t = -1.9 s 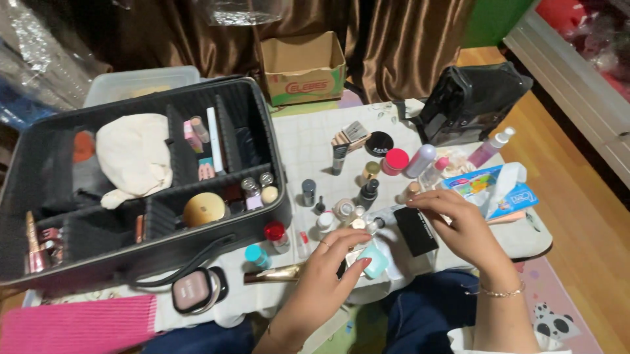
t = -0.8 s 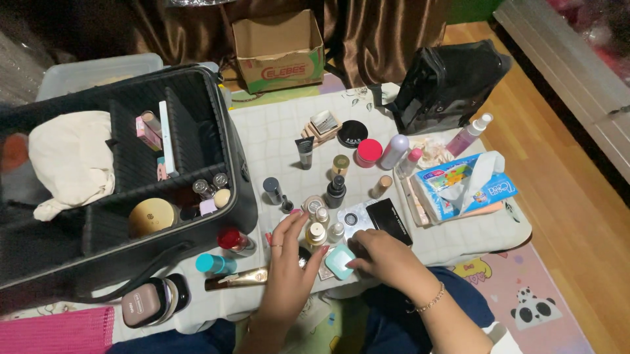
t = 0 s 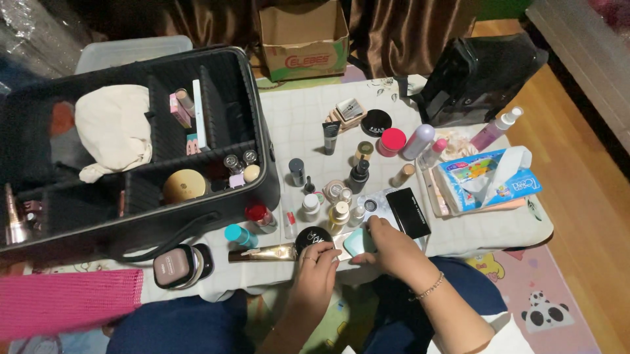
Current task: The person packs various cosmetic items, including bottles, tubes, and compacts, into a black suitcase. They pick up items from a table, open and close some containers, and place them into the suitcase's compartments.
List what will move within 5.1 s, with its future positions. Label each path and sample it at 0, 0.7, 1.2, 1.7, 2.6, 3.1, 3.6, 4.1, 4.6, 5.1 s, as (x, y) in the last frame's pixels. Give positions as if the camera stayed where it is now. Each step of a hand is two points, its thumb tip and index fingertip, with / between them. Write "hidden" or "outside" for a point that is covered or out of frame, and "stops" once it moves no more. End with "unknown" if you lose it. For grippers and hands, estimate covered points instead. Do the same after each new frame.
small silver eyeshadow case: (348, 108) (348, 108) (348, 108) (348, 108) (353, 109) (348, 117) (356, 137) stops
beige rectangular compact: (349, 118) (349, 118) (349, 118) (349, 118) (349, 118) (349, 118) (348, 112) (347, 114) (346, 117) (354, 95)
left hand: (338, 266)/(339, 253) (198, 299)/(190, 288) (191, 293)/(171, 277) (321, 282)/(319, 254) (336, 104)/(342, 96) (330, 117)/(331, 114) (330, 115)/(337, 109) (329, 110)/(339, 102) (334, 114)/(337, 101) (340, 91)/(341, 86)
right hand: (354, 265)/(371, 229) (296, 280)/(310, 278) (274, 289)/(281, 284) (342, 253)/(345, 245) (365, 117)/(361, 99) (363, 118)/(353, 104) (372, 138)/(356, 130) (359, 128)/(357, 116) (357, 128)/(351, 107) (359, 111)/(362, 86)

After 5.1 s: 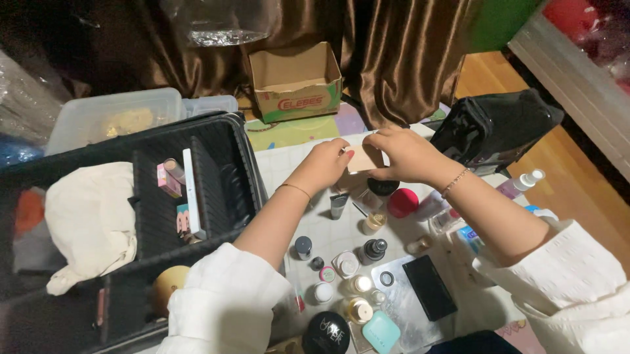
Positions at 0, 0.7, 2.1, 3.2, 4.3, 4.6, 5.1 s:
beige rectangular compact: (362, 155) (253, 229) (20, 316) hidden (96, 306) stops
left hand: (348, 156)/(347, 147) (231, 224)/(236, 204) outside outside (122, 313)/(107, 279) (223, 278)/(220, 244) (334, 203)/(351, 189)
right hand: (370, 176)/(372, 149) (268, 267)/(251, 208) (43, 332)/(22, 278) (100, 307)/(106, 306) (141, 303)/(117, 276) (264, 253)/(245, 226) (387, 176)/(382, 163)

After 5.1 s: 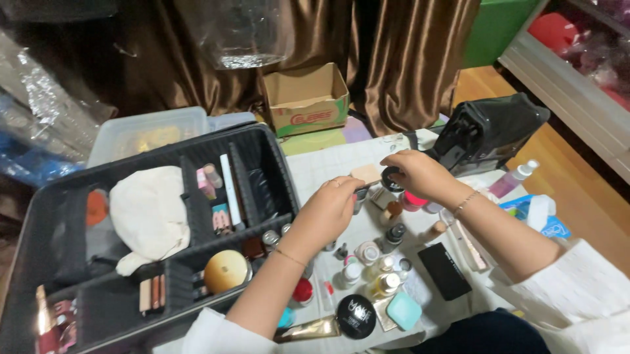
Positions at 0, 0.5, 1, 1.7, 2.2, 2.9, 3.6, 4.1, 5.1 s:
beige rectangular compact: (366, 174) hidden hidden (364, 185) (367, 160) (338, 254) (189, 328) (163, 285) hidden
beige rectangular compact: hidden hidden hidden hidden (360, 170) (325, 255) (183, 305) (129, 290) (119, 286)
left hand: (352, 196)/(366, 184) (359, 177)/(369, 171) (357, 180)/(367, 174) (354, 180)/(363, 177) (343, 168)/(347, 152) (314, 265)/(314, 231) outside/(135, 311) (45, 333)/(55, 303) (35, 343)/(42, 307)
right hand: (393, 178)/(388, 166) (382, 188)/(368, 171) (375, 188)/(360, 171) (370, 192)/(359, 177) (372, 177)/(373, 152) (350, 283)/(329, 229) outside/(181, 308) (176, 303)/(164, 264) (140, 313)/(142, 306)

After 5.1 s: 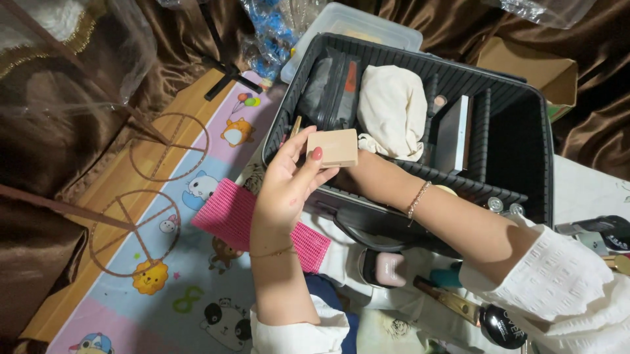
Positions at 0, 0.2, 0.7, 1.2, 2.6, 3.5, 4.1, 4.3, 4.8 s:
beige rectangular compact: (333, 148) (333, 149) (331, 147) (330, 150) hidden hidden hidden hidden (339, 171)
left hand: (316, 153)/(312, 128) (315, 151)/(312, 127) (312, 150)/(309, 124) (312, 154)/(308, 129) (301, 153)/(317, 141) (310, 161)/(326, 152) (333, 157)/(343, 151) (356, 168)/(361, 156) (457, 220)/(474, 201)
right hand: (344, 181)/(347, 177) (343, 173)/(348, 174) (336, 173)/(334, 174) (357, 182)/(350, 179) (338, 180)/(333, 174) (346, 174)/(336, 177) (372, 175)/(350, 172) (382, 175)/(366, 169) (530, 235)/(501, 213)

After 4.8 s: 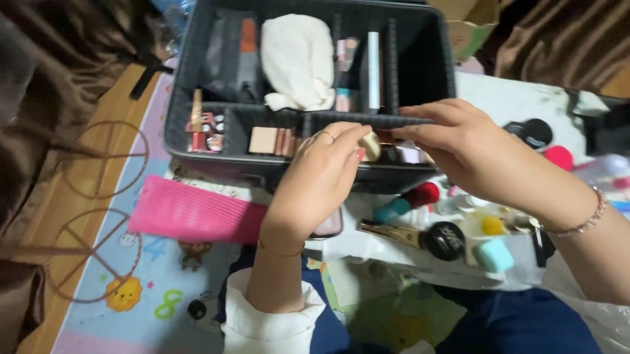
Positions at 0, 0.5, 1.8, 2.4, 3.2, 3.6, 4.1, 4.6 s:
mint green square compact: (493, 256) (493, 256) (493, 256) (501, 251) (521, 237) stops
metallic mirrored square compact: (472, 253) (472, 253) (472, 253) (480, 259) (487, 247) (483, 249) (485, 258) (492, 262)
left hand: (356, 156)/(368, 132) (506, 194)/(533, 174) (541, 253)/(553, 246) (494, 268)/(497, 245) (503, 262)/(505, 238) (504, 265)/(506, 241) (485, 270)/(498, 239) (500, 281)/(515, 240)
right hand: (428, 152)/(398, 138) (616, 182)/(589, 156) (557, 266)/(554, 245) (507, 272)/(528, 235) (514, 267)/(515, 244) (506, 269)/(502, 237) (499, 277)/(507, 243) (512, 289)/(522, 247)

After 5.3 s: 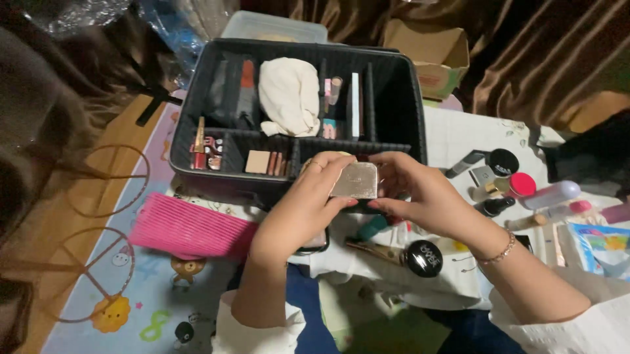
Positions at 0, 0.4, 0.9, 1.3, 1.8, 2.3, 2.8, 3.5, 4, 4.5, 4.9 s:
metallic mirrored square compact: (354, 180) (284, 140) (243, 148) (243, 156) hidden hidden hidden hidden hidden hidden hidden
left hand: (353, 207)/(355, 162) (286, 163)/(281, 125) (208, 143)/(215, 127) (200, 141)/(211, 132) (217, 158)/(228, 148) (213, 156)/(220, 141) (211, 155)/(218, 139) (213, 158)/(226, 150) (215, 158)/(226, 150) stops
right hand: (375, 210)/(368, 159) (306, 163)/(298, 119) (255, 163)/(252, 134) (250, 171)/(253, 147) (250, 168)/(250, 155) (255, 165)/(255, 155) (249, 156)/(249, 156) (254, 161)/(261, 164) (254, 163)/(261, 167) stops

